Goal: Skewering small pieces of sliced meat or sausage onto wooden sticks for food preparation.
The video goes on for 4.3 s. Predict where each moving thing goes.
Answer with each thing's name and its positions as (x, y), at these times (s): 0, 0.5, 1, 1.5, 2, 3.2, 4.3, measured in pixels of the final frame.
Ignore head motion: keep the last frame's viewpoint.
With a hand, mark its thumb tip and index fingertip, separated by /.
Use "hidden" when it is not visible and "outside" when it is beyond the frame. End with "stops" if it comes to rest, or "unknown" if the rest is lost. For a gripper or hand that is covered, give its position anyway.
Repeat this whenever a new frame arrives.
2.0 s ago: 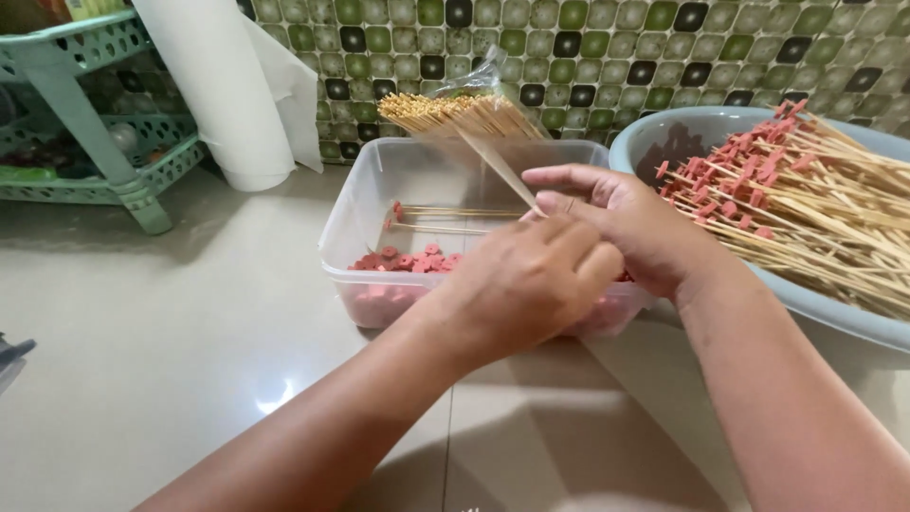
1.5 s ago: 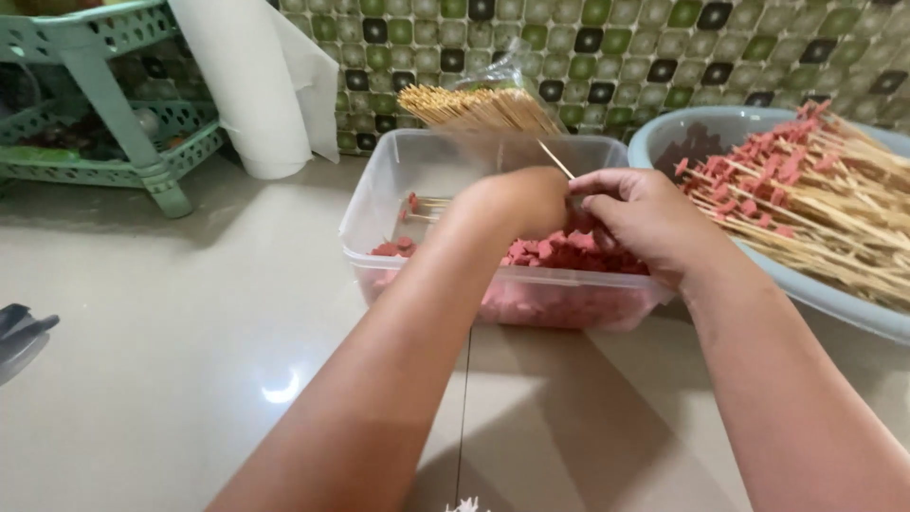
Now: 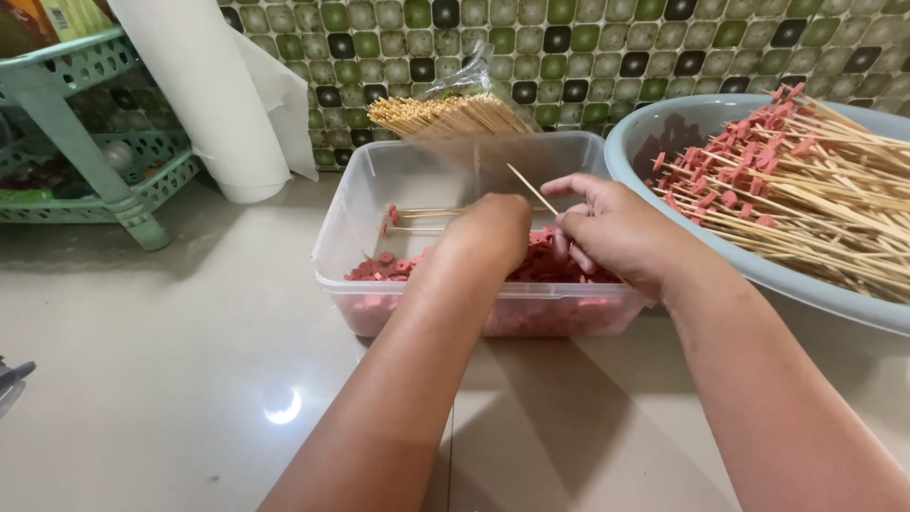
wooden skewer: (566, 223) (546, 216) (530, 207) (532, 202) (534, 204) (472, 218) (475, 214)
pink sausage slice: hidden hidden (445, 146) (454, 146) (461, 154) hidden (390, 216)
left hand: (506, 232)/(512, 241) (460, 205)/(480, 208) (444, 150)/(428, 130) (423, 159)/(456, 136) (441, 167)/(468, 169) (429, 233)/(426, 199) (419, 115)/(420, 120)
right hand: (565, 225)/(541, 198) (558, 226)/(529, 201) (546, 224)/(518, 188) (538, 212)/(512, 190) (538, 214)/(511, 194) (538, 219)/(517, 213) (536, 214)/(519, 218)

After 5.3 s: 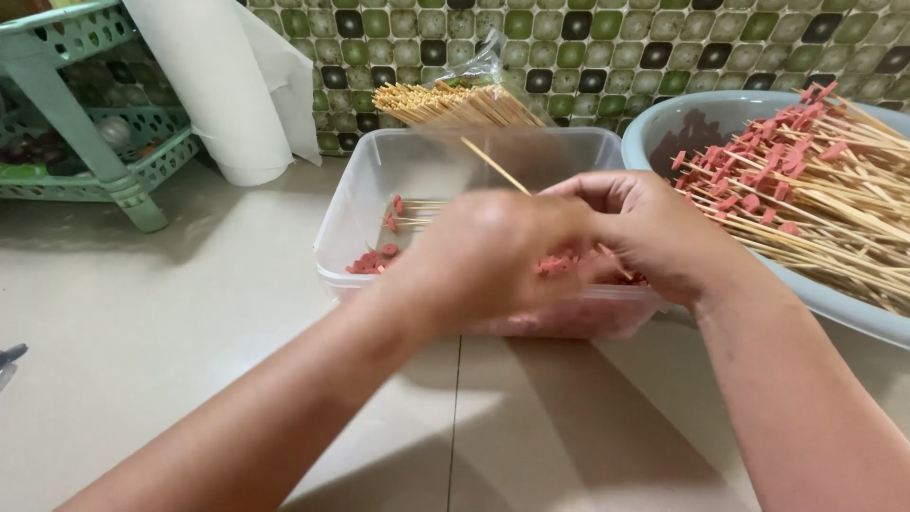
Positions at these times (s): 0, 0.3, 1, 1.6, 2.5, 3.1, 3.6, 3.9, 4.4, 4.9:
wooden skewer: (529, 195) (543, 176) (509, 176) (511, 179) (513, 184) (515, 183) (520, 188) (525, 184) (524, 187) (508, 218)
pink sausage slice: hidden hidden hidden (428, 137) (422, 130) (423, 129) (433, 135) (437, 127) (441, 140) (434, 164)
left hand: (599, 256)/(585, 246) (498, 263)/(501, 232) (484, 262)/(505, 256) (432, 141)/(431, 134) (420, 135)/(407, 113) (420, 137)/(406, 115) (431, 143)/(419, 113) (429, 148)/(434, 113) (416, 155)/(448, 128) (443, 201)/(440, 206)
right hand: (545, 227)/(530, 217) (560, 207)/(537, 167) (557, 214)/(533, 195) (555, 212)/(529, 193) (559, 213)/(532, 196) (559, 213)/(533, 195) (560, 215)/(535, 197) (563, 212)/(538, 191) (562, 214)/(537, 195) (562, 221)/(541, 197)

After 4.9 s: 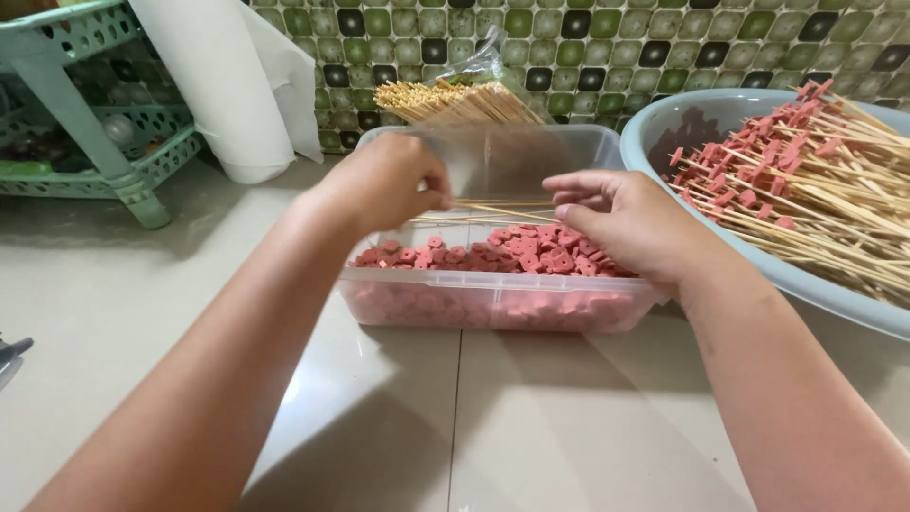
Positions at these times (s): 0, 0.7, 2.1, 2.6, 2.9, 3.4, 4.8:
pink sausage slice: (436, 159) (427, 192) stops
wooden skewer: hidden hidden (411, 104) (496, 138) (591, 175) (593, 208) (591, 213)
left hand: (444, 196)/(442, 201) (414, 94)/(397, 86) (357, 66)/(355, 61) (461, 35)/(457, 36) (662, 254)/(643, 284) (629, 256)/(608, 235) (501, 257)/(512, 258)
right hand: (562, 215)/(542, 192) (547, 212)/(531, 208) (544, 215)/(529, 213) (546, 216)/(530, 212) (593, 147)/(565, 168) (574, 194)/(551, 179) (565, 193)/(542, 184)

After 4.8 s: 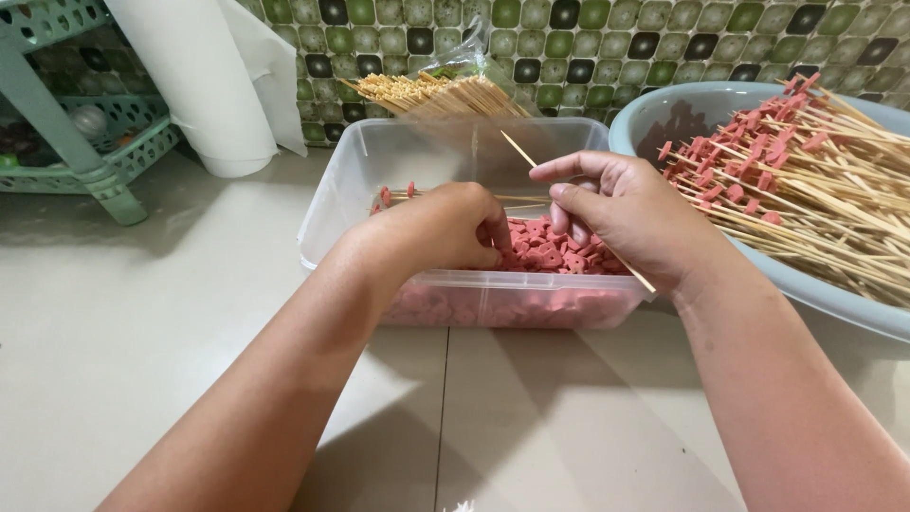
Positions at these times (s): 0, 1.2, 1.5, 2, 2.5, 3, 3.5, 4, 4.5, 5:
wooden skewer: (579, 212) (553, 204) (559, 206) (562, 207) (544, 216) (473, 204) (473, 204) (473, 204) hidden hidden
pink sausage slice: hidden (449, 115) (462, 118) (471, 130) (425, 166) (387, 196) stops
wooden skewer: hidden hidden hidden hidden hidden hidden hidden (362, 91) (537, 160) (571, 171)
left hand: (487, 256)/(500, 257) (439, 119)/(441, 101) (452, 124)/(452, 98) (439, 135)/(480, 123) (477, 171)/(488, 155) (408, 153)/(402, 162) (355, 85)/(352, 90) (277, 23)/(268, 58) (560, 182)/(555, 211) (571, 204)/(527, 216)
right hand: (552, 192)/(529, 182) (540, 197)/(515, 175) (544, 195)/(519, 175) (544, 193)/(519, 175) (539, 194)/(516, 183) (560, 161)/(537, 163) (550, 174)/(530, 177) (546, 179)/(525, 186) (565, 154)/(536, 161) (566, 191)/(561, 139)

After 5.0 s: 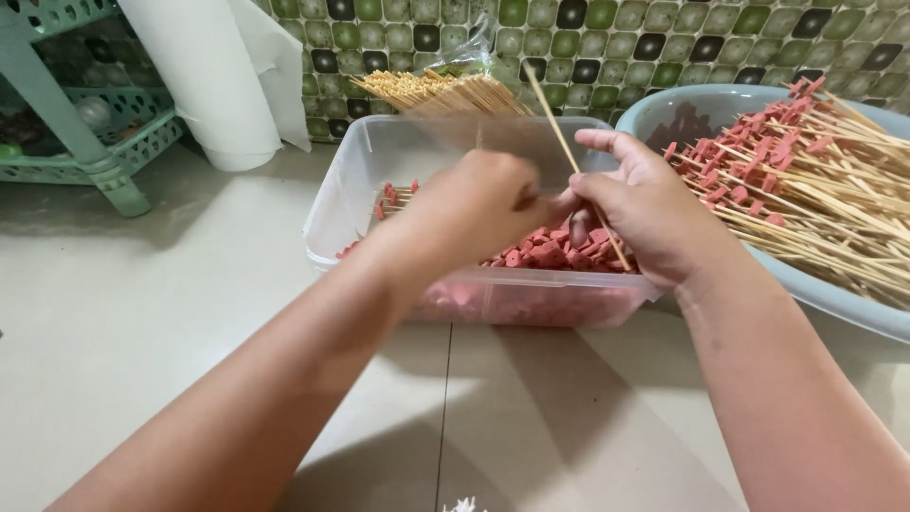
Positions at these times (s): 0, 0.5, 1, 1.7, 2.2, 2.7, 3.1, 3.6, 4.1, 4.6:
wooden skewer: (577, 169) (555, 162) (552, 163) (546, 164) (517, 162) (514, 174) (517, 181) (491, 213) stops
pink sausage slice: hidden hidden hidden (472, 257) (422, 130) (429, 118) (442, 132) (431, 162) (419, 192) (409, 221)
left hand: (577, 202)/(532, 213) (493, 266)/(511, 266) (448, 239)/(489, 249) (466, 259)/(460, 227) (423, 137)/(428, 112) (420, 122)/(424, 77) (433, 133)/(454, 82) (442, 206)/(451, 165) (420, 189)/(428, 211) (397, 95)/(360, 74)
right hand: (572, 189)/(568, 138) (571, 185)/(543, 178) (566, 186)/(540, 181) (563, 189)/(538, 186) (554, 194)/(523, 183) (551, 201)/(521, 196) (552, 203)/(525, 200) (545, 227)/(518, 222) (547, 204)/(530, 195) (539, 212)/(519, 218)

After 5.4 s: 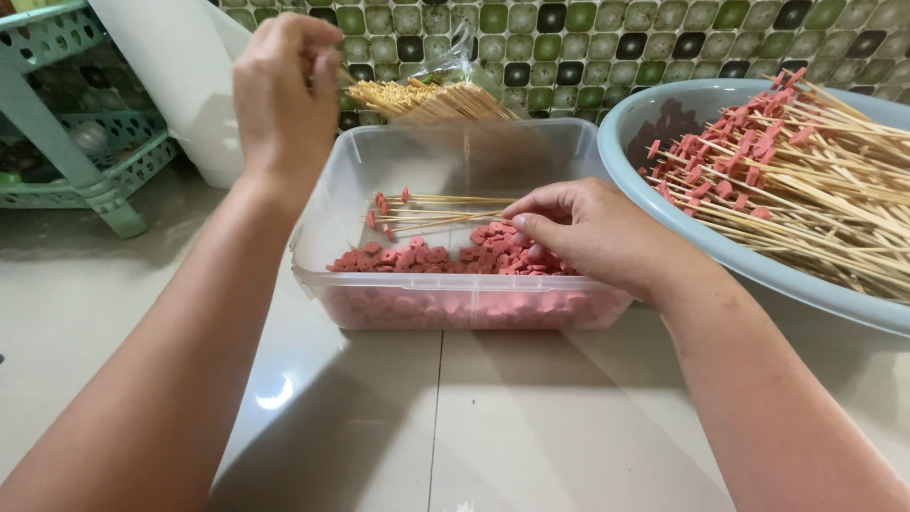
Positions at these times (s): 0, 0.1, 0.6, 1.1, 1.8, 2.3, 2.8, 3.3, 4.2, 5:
wooden skewer: (373, 97) (397, 103) (475, 117) (556, 132) (544, 143) (547, 145) (486, 191) (487, 196) (486, 218) (458, 215)
pink sausage slice: hidden hidden hidden hidden hidden hidden (408, 147) (410, 150) (403, 185) (373, 216)
left hand: (314, 57)/(332, 46) (356, 61)/(365, 46) (575, 177)/(600, 165) (501, 243)/(488, 216) (462, 272)/(477, 281) (472, 259)/(468, 269) (411, 145)/(412, 145) (410, 151)/(413, 148) (427, 194)/(430, 176) (356, 86)/(355, 117)
right hand: (516, 217)/(495, 227) (517, 218)/(498, 223) (529, 217)/(513, 210) (534, 186)/(523, 192) (528, 174)/(525, 194) (549, 153)/(535, 174) (516, 210)/(488, 207) (513, 216)/(479, 216) (514, 222)/(487, 216) (525, 196)/(508, 190)

